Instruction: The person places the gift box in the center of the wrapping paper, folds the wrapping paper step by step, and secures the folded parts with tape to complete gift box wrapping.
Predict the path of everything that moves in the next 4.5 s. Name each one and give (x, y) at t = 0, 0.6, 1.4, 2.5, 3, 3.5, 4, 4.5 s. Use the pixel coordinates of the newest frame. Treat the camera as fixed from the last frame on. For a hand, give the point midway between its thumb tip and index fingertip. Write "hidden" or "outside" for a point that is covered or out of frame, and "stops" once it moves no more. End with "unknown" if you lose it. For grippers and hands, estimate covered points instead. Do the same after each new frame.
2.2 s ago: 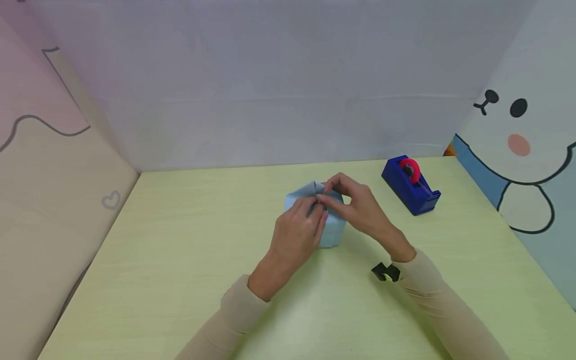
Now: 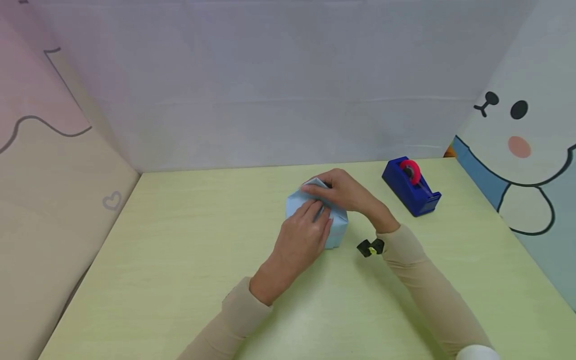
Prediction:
left hand: (327, 215) (327, 215) (313, 211) (302, 199) (302, 201) (303, 202) (305, 203) (303, 206)
right hand: (303, 193) (316, 198) (313, 197) (316, 199) (326, 199) (330, 201) (331, 203) (332, 206)

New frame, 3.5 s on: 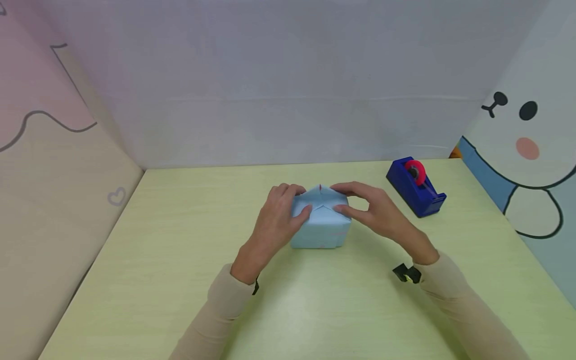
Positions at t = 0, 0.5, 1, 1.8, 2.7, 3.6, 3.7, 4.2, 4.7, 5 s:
left hand: (306, 201) (309, 203) (307, 206) (313, 221) stops
right hand: (334, 201) (335, 203) (335, 205) (336, 208) (335, 213) (334, 222) stops

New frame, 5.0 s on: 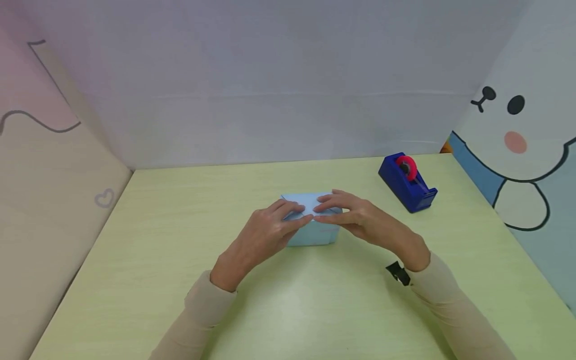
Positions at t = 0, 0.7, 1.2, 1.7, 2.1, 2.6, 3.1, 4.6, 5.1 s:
right hand: (324, 222) (332, 221) (342, 214) (354, 209) (366, 206) (377, 202) (391, 200) (427, 189) (424, 188)

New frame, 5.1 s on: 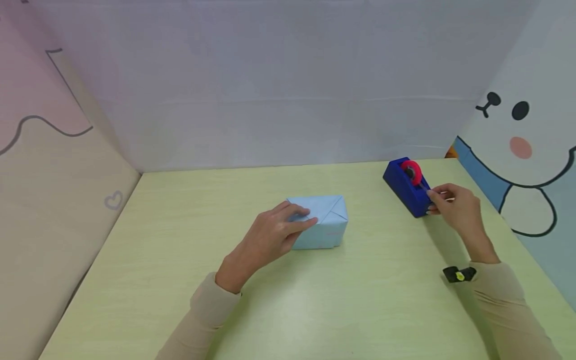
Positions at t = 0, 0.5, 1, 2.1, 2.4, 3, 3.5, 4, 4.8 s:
piece of clear tape: (430, 193) (430, 193) (434, 196) (438, 203) (435, 205) (431, 209) (427, 209) (418, 209) (397, 211)
right hand: (429, 192) (429, 192) (431, 194) (435, 203) (432, 203) (427, 207) (422, 207) (415, 211) (397, 212)

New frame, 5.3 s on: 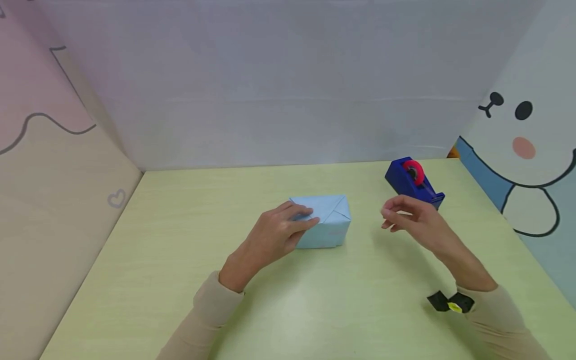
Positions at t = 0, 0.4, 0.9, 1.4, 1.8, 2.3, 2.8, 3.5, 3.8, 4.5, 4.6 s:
piece of clear tape: (383, 211) (370, 213) (354, 216) (336, 220) (326, 221) (318, 221) stops
right hand: (383, 212) (370, 213) (353, 217) (335, 223) (325, 224) (317, 223) (315, 224) (321, 227) (319, 222) (319, 226) (319, 227)

